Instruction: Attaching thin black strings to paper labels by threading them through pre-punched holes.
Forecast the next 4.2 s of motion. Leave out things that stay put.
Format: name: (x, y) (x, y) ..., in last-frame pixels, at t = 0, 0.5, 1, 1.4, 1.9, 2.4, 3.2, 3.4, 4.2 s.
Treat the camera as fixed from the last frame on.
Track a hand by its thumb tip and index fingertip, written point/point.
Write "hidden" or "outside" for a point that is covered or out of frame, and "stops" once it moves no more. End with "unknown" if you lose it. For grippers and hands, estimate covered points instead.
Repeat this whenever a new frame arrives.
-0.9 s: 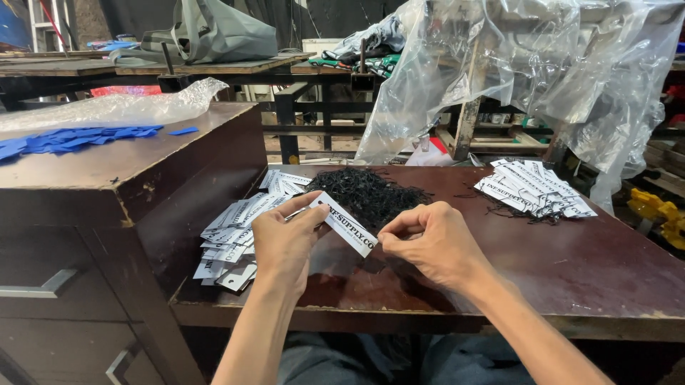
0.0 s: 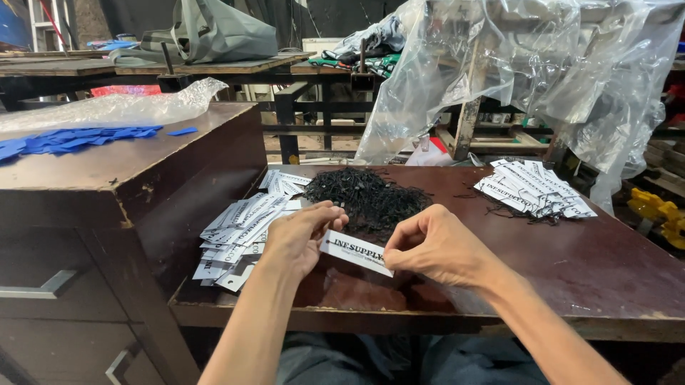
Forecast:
white printed paper label: (356, 252) (366, 254) (366, 252) (365, 242) (345, 230) (332, 223) (366, 210) (364, 207) (487, 164)
thin black string: hidden hidden hidden hidden (393, 239) (420, 242) hidden hidden (424, 245)
left hand: (339, 211)/(331, 203) (317, 204)/(303, 190) (296, 221)/(285, 198) (336, 226)/(341, 257) (311, 219)/(316, 226) (296, 215)/(298, 217) (339, 191)/(340, 188) (337, 185)/(340, 181) (323, 219)/(328, 223)
right hand: (377, 260)/(382, 264) (384, 268)/(390, 272) (384, 267)/(390, 270) (390, 254)/(389, 263) (395, 242)/(394, 245) (429, 243)/(424, 245) (355, 255)/(363, 245) (357, 251)/(366, 246) (512, 178)/(509, 171)

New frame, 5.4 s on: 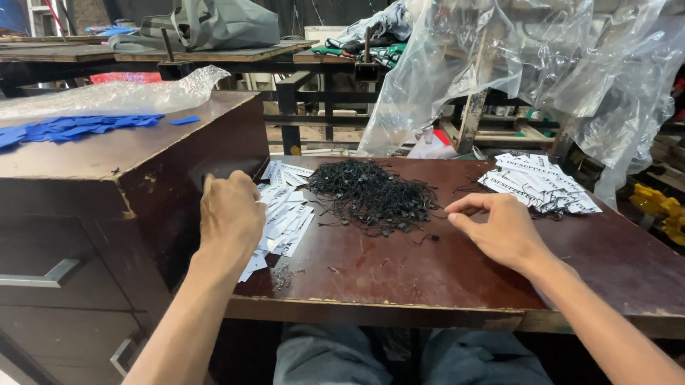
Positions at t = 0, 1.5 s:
left hand: (257, 205)/(253, 197) (289, 202)/(292, 185)
right hand: (452, 221)/(445, 213) (343, 231)/(348, 241)

